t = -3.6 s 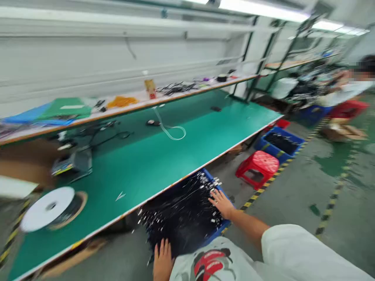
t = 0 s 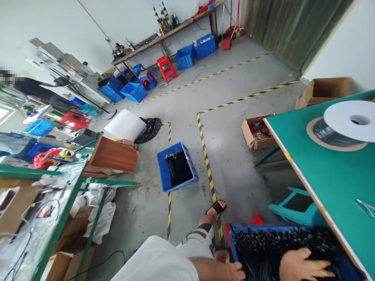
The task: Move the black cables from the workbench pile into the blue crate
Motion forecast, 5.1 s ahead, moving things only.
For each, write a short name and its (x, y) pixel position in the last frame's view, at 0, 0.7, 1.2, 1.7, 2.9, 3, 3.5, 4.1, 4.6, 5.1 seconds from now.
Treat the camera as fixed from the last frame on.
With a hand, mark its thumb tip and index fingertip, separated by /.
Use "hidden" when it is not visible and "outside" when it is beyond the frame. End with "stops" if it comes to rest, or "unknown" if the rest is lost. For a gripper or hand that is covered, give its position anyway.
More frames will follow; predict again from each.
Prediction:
right hand: (279, 240)/(324, 256) (307, 238)/(314, 241) outside outside outside outside outside outside outside unknown

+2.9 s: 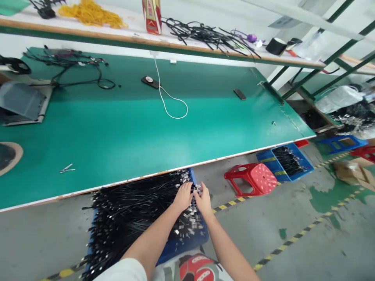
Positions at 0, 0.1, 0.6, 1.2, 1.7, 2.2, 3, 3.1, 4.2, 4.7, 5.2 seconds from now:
bunch of black cables: (190, 188) (187, 189) (168, 189) (159, 195) (160, 190) (172, 206) (192, 222) (200, 244) (169, 245) (150, 247) (158, 243)
left hand: (191, 193)/(193, 183) (186, 197)/(188, 185) (144, 261)/(147, 245) outside outside outside outside/(143, 274) outside/(147, 269) (122, 261)/(129, 255) (120, 257)/(125, 247) (139, 259)/(143, 254)
right hand: (196, 192)/(200, 184) (192, 191)/(194, 184) (191, 184)/(193, 181) (181, 188)/(183, 184) (186, 181)/(185, 183) (202, 189)/(198, 189) (215, 196)/(208, 193) (236, 219)/(220, 207) (211, 201)/(207, 215) (187, 215)/(183, 222) unknown

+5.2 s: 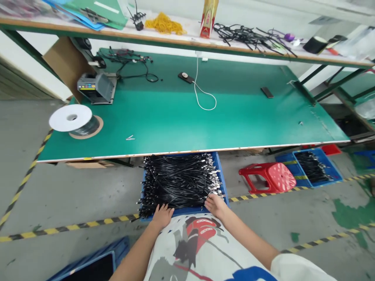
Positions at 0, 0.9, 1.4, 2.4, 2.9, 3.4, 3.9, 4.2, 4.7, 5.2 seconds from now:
small bunch of black cables: hidden (190, 163) (185, 164) (283, 182) (204, 186) (188, 168) hidden hidden hidden hidden
left hand: (172, 210)/(173, 209) (159, 232)/(163, 226) (163, 229)/(167, 224) (257, 196)/(241, 152) (180, 193)/(179, 196) (173, 172)/(173, 175) (174, 189)/(176, 182) (168, 181)/(170, 172) (176, 167)/(175, 159) (176, 171)/(173, 168)

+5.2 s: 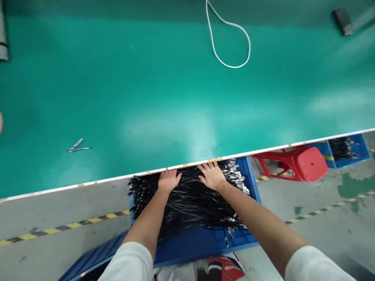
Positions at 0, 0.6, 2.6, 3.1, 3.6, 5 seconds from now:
thick bundle of black cables: hidden hidden (179, 176) (172, 181) (177, 180) (177, 178)
left hand: (179, 172)/(175, 167) (166, 181)/(162, 168) (146, 189)/(130, 174) (145, 186)/(133, 173) (144, 188)/(133, 175) (139, 199)/(129, 185)
right hand: (199, 176)/(196, 163) (197, 178)/(195, 164) (163, 176)/(162, 166) unknown

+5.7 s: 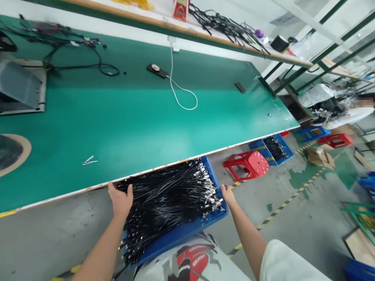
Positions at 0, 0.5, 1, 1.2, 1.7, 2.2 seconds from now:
left hand: (132, 186)/(109, 182) (130, 186)/(120, 186) (132, 189)/(116, 188) (160, 213)/(157, 200) (172, 227)/(166, 209) (170, 229)/(165, 210)

